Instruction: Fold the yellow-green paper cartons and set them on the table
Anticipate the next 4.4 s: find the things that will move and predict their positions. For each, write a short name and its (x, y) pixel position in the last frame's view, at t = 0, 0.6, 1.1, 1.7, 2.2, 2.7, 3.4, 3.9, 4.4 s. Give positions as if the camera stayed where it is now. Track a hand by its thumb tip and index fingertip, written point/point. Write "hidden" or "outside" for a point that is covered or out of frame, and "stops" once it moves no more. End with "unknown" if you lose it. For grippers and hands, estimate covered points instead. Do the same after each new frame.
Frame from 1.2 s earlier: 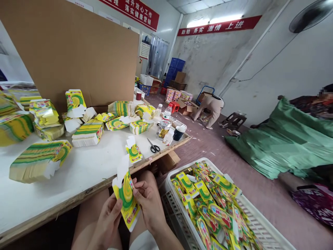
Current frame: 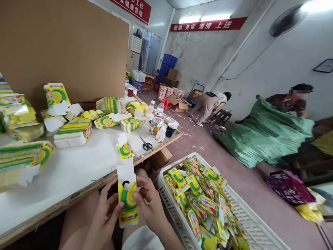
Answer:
yellow-green paper carton: (127, 197) (137, 214) (135, 212) (136, 211) (185, 196) (190, 203) (197, 214) stops
yellow-green paper carton: hidden hidden hidden hidden hidden (125, 150) (125, 150) (127, 149) (119, 182)
left hand: (124, 198)/(117, 180) (132, 209)/(124, 189) (133, 207)/(135, 188) (134, 204)/(134, 188) (136, 201)/(132, 184) (135, 202)/(133, 189) (124, 200)/(123, 189) (122, 200)/(120, 188) (105, 192)/(107, 178)
right hand: (135, 193)/(136, 178) (141, 191)/(138, 182) (141, 200)/(137, 188) (140, 198)/(137, 185) (179, 179)/(173, 180) unknown

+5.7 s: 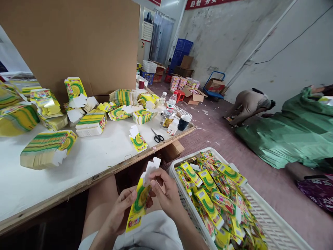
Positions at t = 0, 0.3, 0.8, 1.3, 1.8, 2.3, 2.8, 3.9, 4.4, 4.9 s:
yellow-green paper carton: (140, 199) (142, 198) (146, 183) (153, 204) (151, 196) (152, 198) (194, 216) hidden hidden hidden
yellow-green paper carton: hidden hidden hidden hidden hidden hidden (142, 141) (138, 139) (133, 170) (145, 195)
left hand: (138, 191)/(149, 189) (143, 190)/(148, 186) (144, 187)/(137, 169) (150, 199)/(150, 184) (149, 192)/(149, 177) (150, 192)/(149, 176) (159, 197)/(154, 177) (144, 189)/(141, 177) (122, 177)/(121, 165) (136, 188)/(138, 180)
right hand: (151, 180)/(148, 180) (153, 180)/(151, 184) (153, 181)/(153, 175) (158, 180)/(158, 189) (155, 185)/(151, 176) (154, 188)/(152, 174) (190, 194)/(185, 194) (139, 145)/(145, 140) (138, 161)/(141, 163) (142, 187)/(141, 178)

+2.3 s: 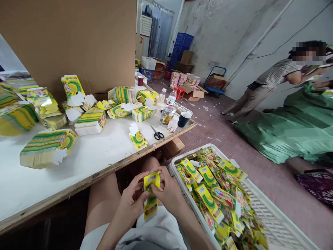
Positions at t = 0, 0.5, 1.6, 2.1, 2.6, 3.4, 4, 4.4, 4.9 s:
yellow-green paper carton: (151, 195) (191, 212) hidden hidden hidden hidden hidden hidden hidden
yellow-green paper carton: hidden (141, 139) (138, 137) (132, 168) (144, 193) (141, 195) (144, 196) (143, 196) (146, 196)
left hand: (149, 189)/(149, 173) (159, 194)/(154, 174) (144, 186)/(141, 174) (121, 175)/(120, 163) (136, 186)/(138, 178) (134, 186)/(136, 180) (141, 189)/(141, 185) (140, 188)/(142, 182) (143, 190)/(145, 182)
right hand: (154, 185)/(152, 171) (190, 190)/(184, 190) (138, 143)/(145, 138) (137, 159)/(140, 161) (142, 185)/(141, 176) (135, 196)/(137, 175) (137, 195)/(144, 188) (143, 189)/(148, 184) (146, 189)/(152, 186)

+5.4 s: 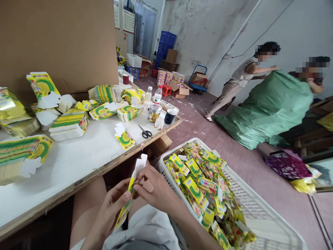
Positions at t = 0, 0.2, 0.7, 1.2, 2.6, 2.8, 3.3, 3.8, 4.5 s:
yellow-green paper carton: (129, 195) (128, 197) (129, 192) (133, 185) (138, 193) (137, 194) (205, 167) hidden hidden
left hand: (131, 190)/(134, 180) (132, 191)/(136, 179) (129, 186)/(133, 178) (129, 186)/(123, 170) (137, 189)/(135, 173) (137, 189)/(134, 174) (139, 187)/(137, 174) (137, 187)/(136, 177) (134, 188)/(133, 178)
right hand: (135, 186)/(139, 185) (138, 183)/(141, 185) (136, 182)/(136, 169) (139, 181)/(139, 169) (141, 183)/(140, 172) (142, 179)/(139, 173) (204, 158)/(198, 159) (200, 164)/(200, 162) (127, 141)/(134, 138)

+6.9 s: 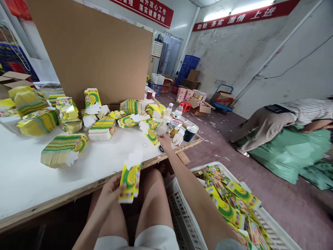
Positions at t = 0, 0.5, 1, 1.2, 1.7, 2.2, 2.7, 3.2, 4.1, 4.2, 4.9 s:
yellow-green paper carton: (151, 133) (153, 136) (132, 142) (130, 143) (142, 182) (148, 197) (155, 189) (160, 198) (164, 207) (162, 207) (177, 218)
small stack of flat yellow-green cartons: (130, 181) (130, 154) stops
left hand: (130, 182)/(129, 177) (131, 151)/(126, 146) (130, 143)/(131, 147) (130, 145)/(130, 149) (139, 174)/(146, 170) (149, 188)/(154, 185) (153, 193)/(151, 190) (152, 193)/(148, 176) (158, 200)/(159, 184) (158, 201)/(160, 183) (170, 210)/(169, 193)
right hand: (159, 131)/(160, 129) (158, 138)/(158, 136) (146, 153)/(147, 155) (152, 147)/(152, 148) (146, 177)/(150, 179) (155, 189)/(154, 190) (158, 188)/(155, 194) (165, 192)/(162, 179) (163, 197)/(163, 184) (164, 196)/(164, 185) (176, 199)/(172, 195)

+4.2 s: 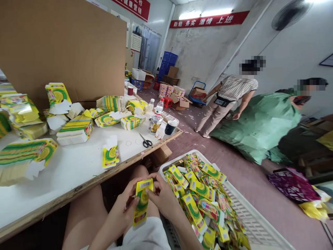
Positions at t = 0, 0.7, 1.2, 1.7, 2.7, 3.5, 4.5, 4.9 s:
yellow-green paper carton: (142, 201) (153, 209) (198, 215) hidden hidden hidden hidden hidden
yellow-green paper carton: (110, 155) (110, 155) (110, 155) (110, 155) (115, 176) (123, 194) (136, 197) (136, 198)
left hand: (141, 196)/(142, 178) (152, 202)/(151, 186) (146, 190)/(144, 177) (116, 183)/(116, 177) (102, 177)/(108, 168) (122, 184)/(126, 179) (133, 196)/(132, 179) (133, 195)/(133, 177)
right hand: (147, 190)/(146, 179) (158, 190)/(155, 187) (201, 202)/(196, 202) (114, 150)/(122, 147) unknown

